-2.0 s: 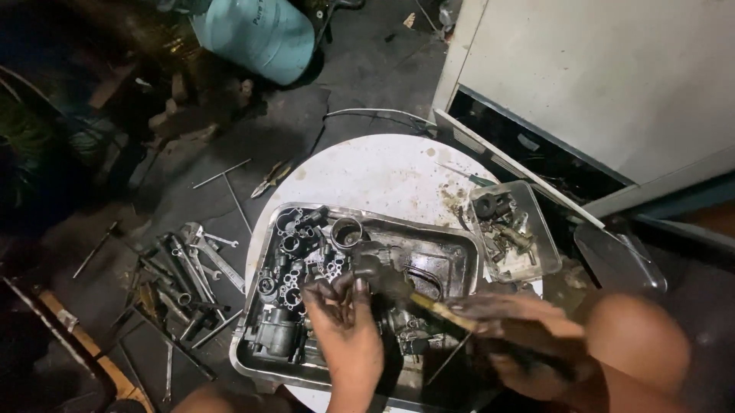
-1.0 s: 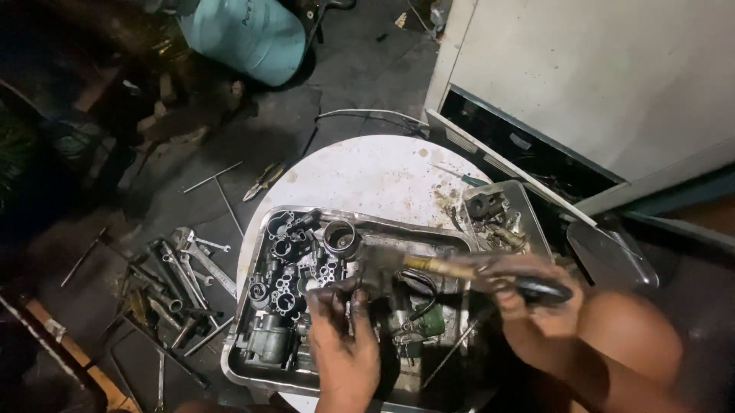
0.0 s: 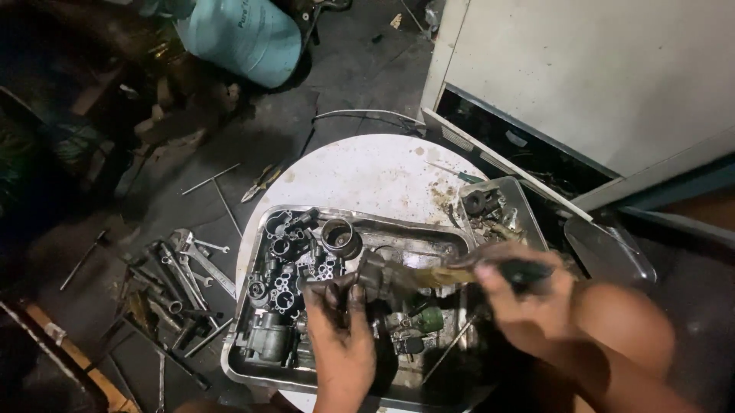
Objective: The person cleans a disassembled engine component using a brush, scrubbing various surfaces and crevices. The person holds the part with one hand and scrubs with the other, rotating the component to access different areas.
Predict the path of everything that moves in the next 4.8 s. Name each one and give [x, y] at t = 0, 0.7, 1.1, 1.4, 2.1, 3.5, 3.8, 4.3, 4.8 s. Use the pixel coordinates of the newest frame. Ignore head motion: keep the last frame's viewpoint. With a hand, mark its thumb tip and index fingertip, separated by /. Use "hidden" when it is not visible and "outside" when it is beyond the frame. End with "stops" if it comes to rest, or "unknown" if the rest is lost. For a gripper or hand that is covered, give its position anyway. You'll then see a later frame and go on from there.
grey metal engine component with shaft: [356, 279] [351, 286] [352, 284] [351, 281] [359, 284] [364, 284] [369, 287] [357, 281] [358, 279]
left hand: [359, 296]/[347, 281] [354, 307]/[334, 283] [362, 307]/[338, 278] [358, 302]/[338, 280] [360, 301]/[343, 277] [370, 300]/[345, 276] [374, 305]/[335, 274] [361, 298]/[348, 281] [358, 296]/[344, 282]
right hand: [484, 268]/[481, 265] [533, 283]/[487, 274] [486, 305]/[489, 269] [488, 289]/[480, 275] [496, 281]/[489, 266] [485, 283]/[479, 266] [476, 280]/[468, 268] [547, 282]/[473, 271] [497, 289]/[486, 264]

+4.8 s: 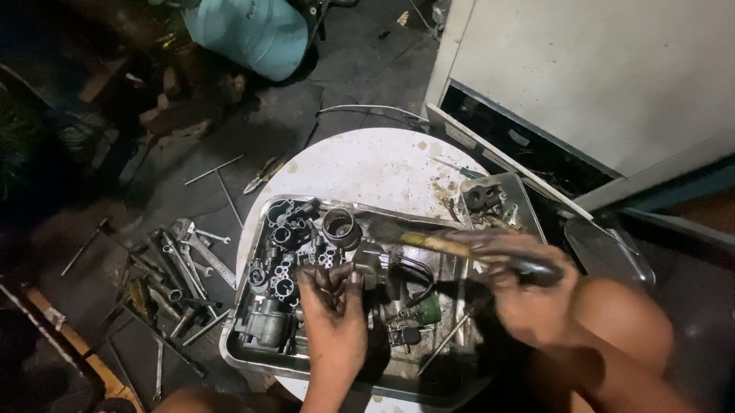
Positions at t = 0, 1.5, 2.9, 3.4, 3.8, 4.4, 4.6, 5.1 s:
yellow paintbrush with black handle: [462, 249] [464, 255] [459, 263] [473, 248] [462, 269] [475, 275] [463, 283] [463, 274]
grey metal engine component with shaft: [356, 267] [356, 273] [361, 281] [362, 280] [361, 281] [368, 282] [364, 281] [365, 276]
left hand: [356, 284]/[343, 269] [356, 294]/[343, 269] [355, 284]/[351, 277] [349, 286]/[345, 277] [351, 285]/[343, 270] [344, 284]/[330, 268] [344, 285]/[328, 268] [344, 276]/[314, 268]
right hand: [493, 276]/[483, 252] [494, 262]/[482, 253] [489, 263]/[475, 252] [492, 269]/[490, 252] [489, 283]/[482, 270] [507, 298]/[495, 272] [514, 297]/[496, 269] [487, 296]/[486, 276]

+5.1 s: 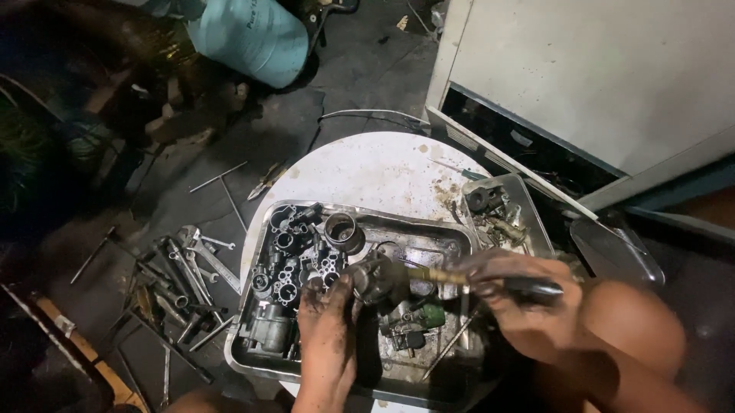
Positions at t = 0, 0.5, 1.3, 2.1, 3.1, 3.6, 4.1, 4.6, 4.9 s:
yellow paintbrush with black handle: [465, 279] [443, 290] [452, 274] [455, 269] [440, 272] [464, 266] [454, 284] [479, 274] [467, 280]
left hand: [347, 283]/[317, 275] [360, 289]/[339, 274] [358, 293]/[345, 277] [356, 295]/[349, 279] [358, 293]/[349, 276] [366, 291]/[361, 280] [363, 294]/[352, 277] [364, 299]/[353, 279] [366, 298]/[357, 281]
right hand: [490, 301]/[489, 281] [477, 329]/[475, 298] [485, 291]/[477, 274] [478, 285]/[471, 265] [456, 292]/[452, 264] [458, 284]/[461, 266] [463, 300]/[461, 287] [474, 273]/[476, 275] [462, 276]/[462, 276]

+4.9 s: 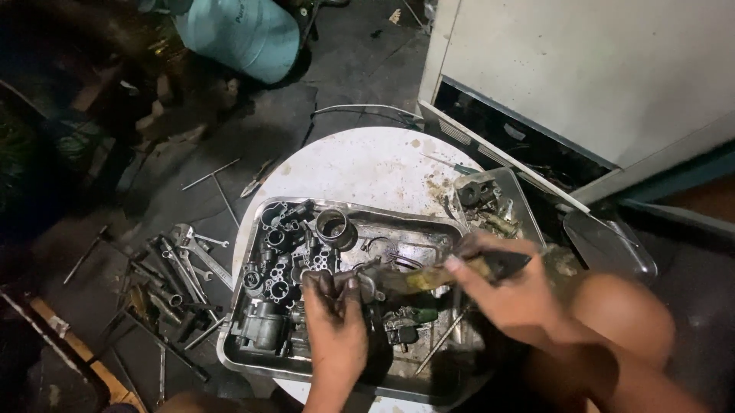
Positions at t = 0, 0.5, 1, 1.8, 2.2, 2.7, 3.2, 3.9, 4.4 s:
yellow paintbrush with black handle: [455, 273] [459, 258] [460, 266] [451, 268] [448, 271] [462, 252] [453, 271] [441, 268] [444, 267]
left hand: [356, 293]/[347, 276] [363, 298]/[342, 272] [359, 296]/[342, 276] [364, 298]/[350, 279] [364, 300]/[346, 276] [363, 303]/[329, 271] [358, 291]/[347, 277] stops
right hand: [450, 269]/[450, 270] [458, 257]/[457, 254] [454, 262]/[455, 264] [452, 263]/[454, 266] [451, 267]/[451, 267] [464, 250]/[462, 250] [451, 266]/[450, 267] [444, 273]/[441, 267] [445, 271]/[440, 261]

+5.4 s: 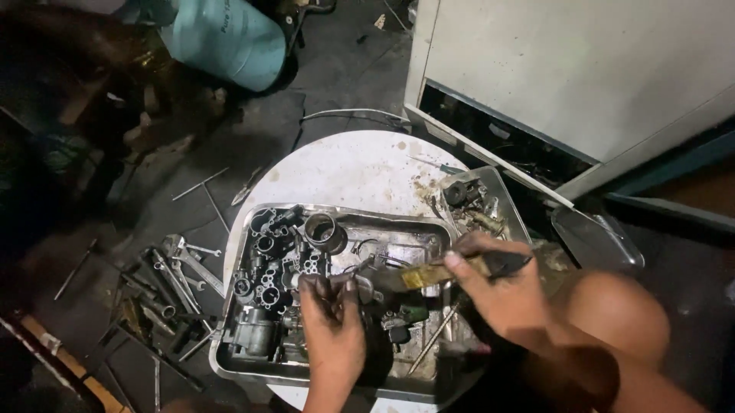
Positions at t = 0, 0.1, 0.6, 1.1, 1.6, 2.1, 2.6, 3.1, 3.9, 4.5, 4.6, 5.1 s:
yellow paintbrush with black handle: [450, 271] [458, 262] [431, 271] [445, 276] [439, 264] stops
left hand: [353, 295]/[340, 276] [355, 297]/[338, 275] [355, 296]/[346, 283] [357, 300]/[341, 280] [352, 297]/[337, 277] [351, 294]/[339, 280] [351, 293]/[341, 282] [349, 292]/[338, 281] [350, 295]/[331, 280] [341, 296]/[328, 288] [343, 298]/[330, 287] [343, 294]/[327, 282]
right hand: [447, 265]/[448, 270] [454, 259]/[456, 265] [433, 280]/[429, 269] [441, 273]/[439, 276] [440, 268]/[442, 263] [435, 275]/[431, 261] [434, 280]/[432, 267] [428, 282]/[426, 262] [431, 282]/[425, 261] [430, 281]/[427, 262] [430, 281]/[428, 264] [430, 289]/[426, 261]

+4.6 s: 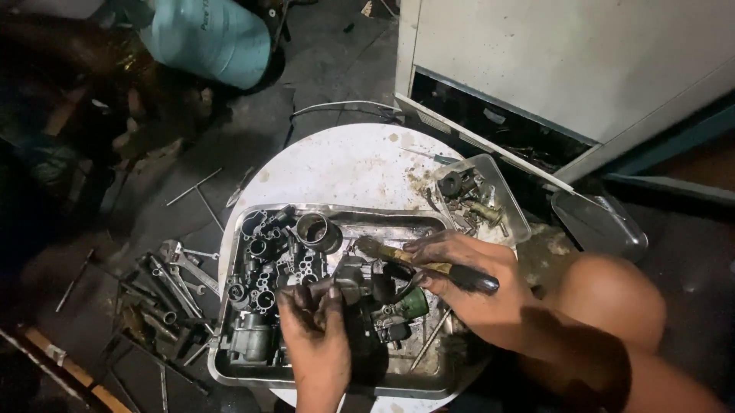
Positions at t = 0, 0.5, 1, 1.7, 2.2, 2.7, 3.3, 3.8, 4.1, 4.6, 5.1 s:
yellow paintbrush with black handle: [425, 262] [426, 265] [430, 275] [429, 268] [416, 289] [426, 298] [417, 304] [411, 279] [425, 286] [429, 275] [442, 250]
left hand: [334, 299]/[320, 288] [333, 295]/[316, 284] [335, 296]/[317, 291] [343, 297]/[319, 283] [329, 297]/[302, 298] [328, 298]/[303, 295] [333, 302]/[302, 299] [332, 301]/[301, 295] [339, 296]/[307, 285] [333, 294]/[315, 286] [337, 300]/[323, 280]
right hand: [420, 281]/[417, 263] [420, 289]/[415, 260] [429, 277]/[430, 279] [426, 286]/[422, 277] [419, 321]/[415, 298] [421, 304]/[422, 307] [416, 314]/[417, 308] [432, 310]/[419, 285] [429, 309]/[427, 293] [426, 278]/[429, 284] [443, 243]/[441, 242]

